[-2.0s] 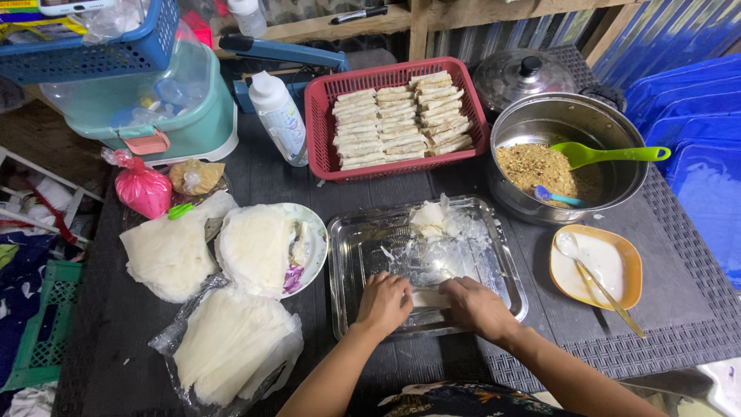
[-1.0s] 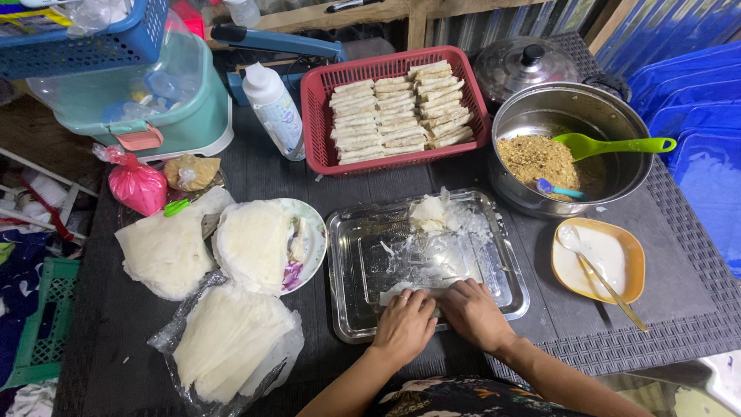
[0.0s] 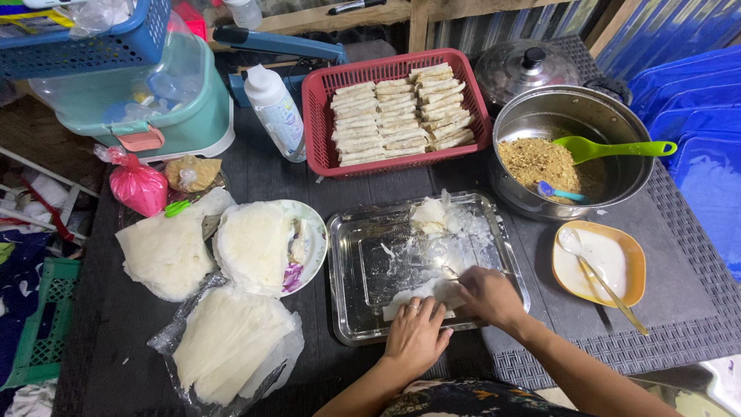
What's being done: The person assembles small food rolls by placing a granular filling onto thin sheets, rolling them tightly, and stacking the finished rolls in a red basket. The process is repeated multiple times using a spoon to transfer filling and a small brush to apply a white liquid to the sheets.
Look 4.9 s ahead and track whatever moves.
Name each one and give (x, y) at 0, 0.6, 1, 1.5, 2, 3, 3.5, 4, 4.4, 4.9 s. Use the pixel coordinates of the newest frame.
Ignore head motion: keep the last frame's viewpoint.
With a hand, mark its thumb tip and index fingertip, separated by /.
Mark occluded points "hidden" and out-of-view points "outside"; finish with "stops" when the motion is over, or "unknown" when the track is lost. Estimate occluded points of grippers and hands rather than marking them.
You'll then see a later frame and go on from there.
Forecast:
orange bowl of white paste: (599, 264) (599, 264) (599, 264) (599, 264) (599, 264) (599, 264) (599, 264) (599, 264) (599, 264) (580, 265)
left hand: (449, 330)/(440, 304) (449, 336)/(435, 315) (448, 333)/(441, 299) (447, 337)/(429, 313) (428, 323)/(420, 281) (415, 312)/(410, 299) (422, 325)/(423, 310) (420, 318)/(422, 307) (440, 325)/(431, 316) (441, 319)/(431, 307)
right hand: (454, 288)/(462, 282) (450, 303)/(453, 294) (462, 304)/(477, 296) (445, 304)/(451, 292) (442, 319)/(434, 306) (441, 326)/(428, 308) (438, 311)/(428, 295) (435, 307)/(423, 286) (455, 306)/(445, 285) (542, 288)/(541, 279)

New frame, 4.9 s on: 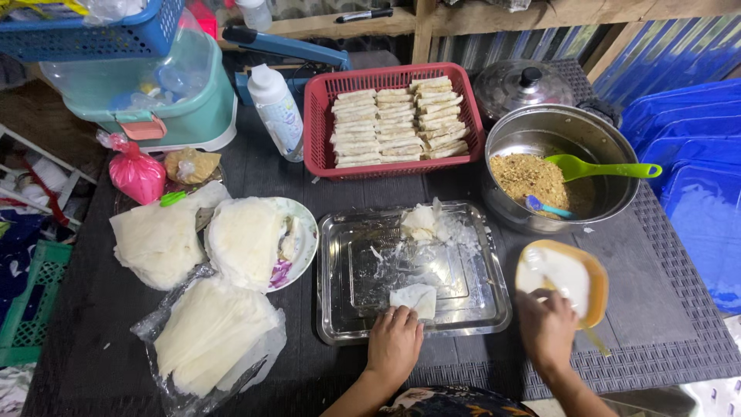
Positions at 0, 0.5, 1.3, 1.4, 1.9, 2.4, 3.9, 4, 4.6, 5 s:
long gold spoon: (563, 299) (565, 293) (568, 289) (563, 300) (601, 292) (600, 294) (583, 273) (577, 273) (566, 288) (566, 287)
right hand: (524, 303)/(523, 294) (578, 308)/(581, 306) (593, 306)/(586, 292) (589, 312)/(582, 302) (616, 314)/(614, 302) (645, 309)/(631, 304) (618, 289)/(605, 281) (615, 288)/(601, 280) (595, 292)/(580, 284) (608, 285)/(588, 281)

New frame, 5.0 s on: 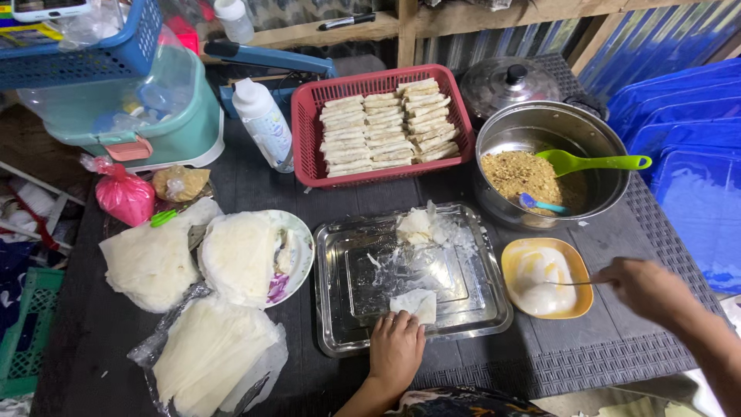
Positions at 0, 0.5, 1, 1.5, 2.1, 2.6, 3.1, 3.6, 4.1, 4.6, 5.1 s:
long gold spoon: (567, 284) (579, 255) (588, 248) (587, 282) (589, 293) (575, 294) (574, 277) (562, 272) (568, 286) stops
right hand: (607, 278)/(588, 275) (625, 266)/(602, 257) (625, 250)/(610, 249) (625, 283)/(613, 282) (628, 291)/(613, 289) (606, 298)/(593, 294) (606, 285)/(595, 278) (587, 287)/(580, 272) (522, 303)/(520, 283) (467, 309)/(427, 288) (447, 311)/(410, 285)

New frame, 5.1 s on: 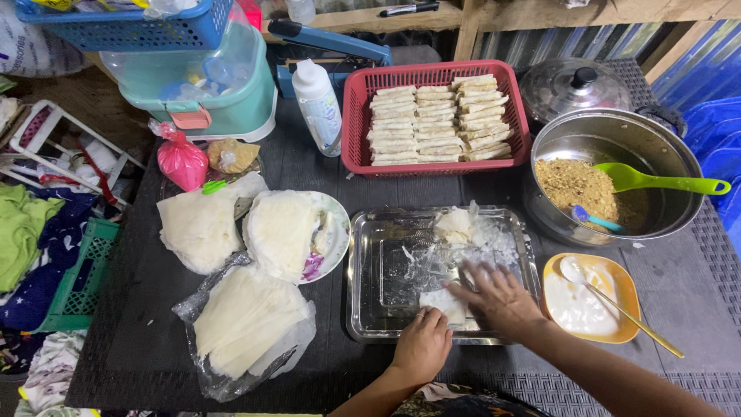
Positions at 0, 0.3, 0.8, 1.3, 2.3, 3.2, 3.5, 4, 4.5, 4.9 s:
left hand: (450, 334)/(442, 319) (450, 334)/(442, 321) (451, 335)/(441, 319) (454, 339)/(443, 327) (450, 339)/(441, 323) (427, 325)/(431, 317) (425, 315)/(429, 311) stops
right hand: (479, 314)/(443, 283) (482, 313)/(437, 282) (548, 307)/(567, 285) (461, 327)/(426, 291) (482, 316)/(437, 285) (445, 331)/(445, 321) (445, 326)/(442, 315) (448, 323)/(436, 313) (448, 327)/(441, 313) (449, 323)/(443, 308)

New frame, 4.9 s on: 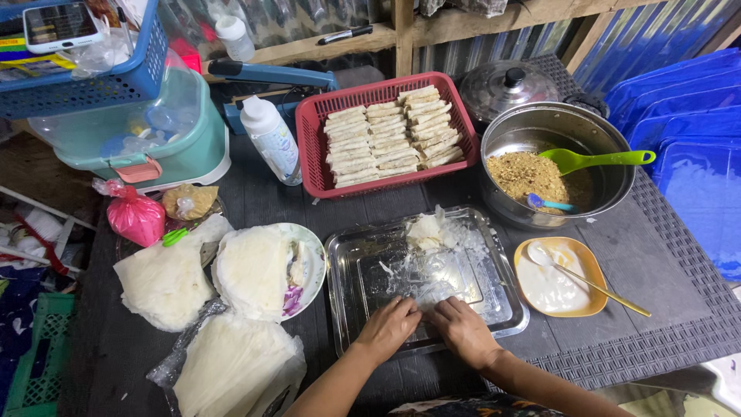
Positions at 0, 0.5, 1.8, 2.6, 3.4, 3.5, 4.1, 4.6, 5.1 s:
thin white wrapper roll with filling: (426, 306) (427, 307) (428, 306) (428, 300) (428, 293) (428, 293) (426, 286) (422, 281) (399, 252)
left hand: (415, 324)/(416, 317) (418, 317)/(417, 313) (413, 312)/(418, 307) (412, 307)/(418, 301) (410, 302)/(413, 293) (411, 299)/(414, 287) (424, 326)/(424, 327) (406, 340)/(404, 324) (384, 231)/(371, 213)
right hand: (439, 325)/(431, 312) (441, 325)/(434, 310) (446, 323)/(437, 307) (448, 316)/(439, 300) (446, 306)/(436, 290) (445, 302)/(439, 287) (444, 297)/(438, 281) (428, 292)/(421, 272) (408, 257)/(401, 244)

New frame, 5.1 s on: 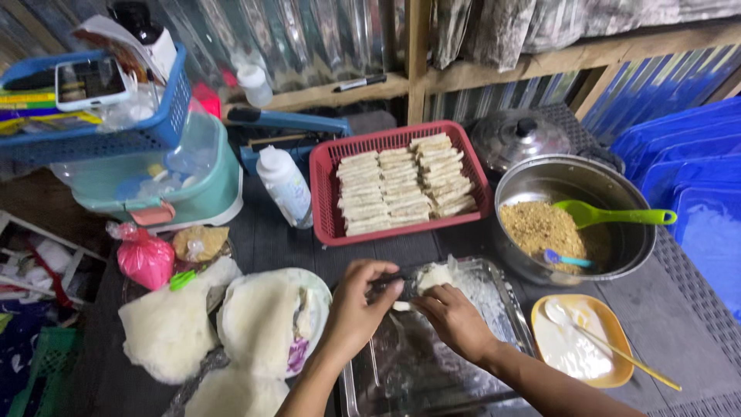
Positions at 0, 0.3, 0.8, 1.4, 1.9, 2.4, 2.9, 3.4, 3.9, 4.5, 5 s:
thin white wrapper roll with filling: (412, 306) (397, 249) (378, 205) (366, 216) stops
thin white wrapper sheet: hidden hidden hidden hidden (268, 296) (257, 304) (315, 290) (358, 329) (417, 349) (429, 358) (430, 357)
small blue spoon: (566, 259) (566, 259) (566, 259) (566, 259) (566, 259) (566, 259) (566, 259) (566, 259) (566, 259) (562, 248) (554, 210)
left hand: (402, 296)/(388, 274) (391, 248)/(391, 242) (368, 205)/(366, 202) (347, 210)/(346, 209) (241, 289)/(235, 291) (243, 307)/(233, 306) (296, 323)/(286, 285) (334, 346)/(334, 330) (391, 359)/(389, 357) (404, 368)/(398, 364) (405, 367)/(400, 366)
right hand: (423, 315)/(416, 301) (406, 254)/(400, 240) (391, 199)/(388, 192) (379, 212)/(378, 204) (376, 272)/(376, 264) (366, 322)/(364, 313) (354, 287)/(334, 303) (389, 324)/(385, 294) (450, 339)/(445, 325) (572, 252)/(567, 245) (560, 225)/(566, 218)

